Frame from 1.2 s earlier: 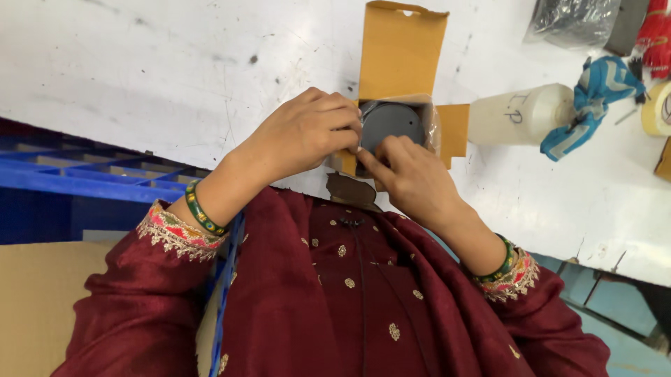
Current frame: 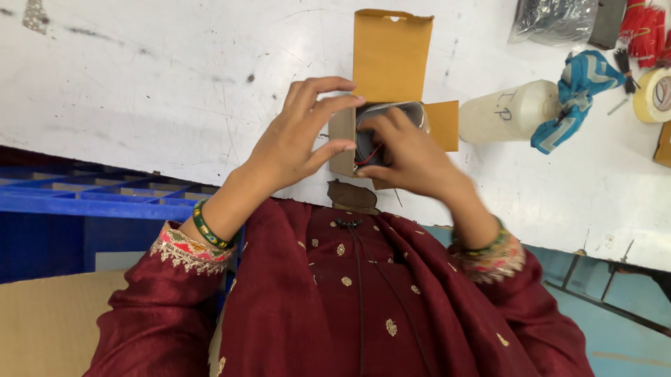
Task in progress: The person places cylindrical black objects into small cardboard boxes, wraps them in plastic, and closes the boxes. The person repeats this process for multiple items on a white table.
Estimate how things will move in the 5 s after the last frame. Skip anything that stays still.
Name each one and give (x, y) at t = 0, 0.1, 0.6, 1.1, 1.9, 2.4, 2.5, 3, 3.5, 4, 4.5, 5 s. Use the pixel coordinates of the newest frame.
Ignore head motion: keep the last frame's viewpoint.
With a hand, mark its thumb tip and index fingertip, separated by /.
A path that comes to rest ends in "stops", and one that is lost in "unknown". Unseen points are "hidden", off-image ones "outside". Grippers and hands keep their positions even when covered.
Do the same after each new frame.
small cardboard box: (386, 136) (381, 136) (389, 130) (400, 130) (405, 134) (397, 139) (395, 140) (395, 141) (392, 123) (327, 37) outside outside
left hand: (354, 148)/(359, 100) (349, 133)/(349, 91) (345, 126)/(347, 97) (370, 128)/(352, 87) (356, 176)/(365, 167) (350, 179)/(365, 169) (352, 177)/(364, 168) (351, 178)/(365, 169) (371, 187)/(389, 118) (342, 95)/(358, 27) (310, 23)/outside (335, 98)/(331, 84)
right hand: (365, 171)/(368, 124) (372, 160)/(373, 141) (377, 176)/(382, 158) (404, 130)/(408, 92) (380, 201)/(388, 191) (367, 196)/(377, 181) (369, 194)/(373, 182) (370, 186)/(378, 176) (375, 168)/(387, 173) (424, 167)/(435, 157) (401, 168)/(407, 156) (350, 175)/(341, 167)

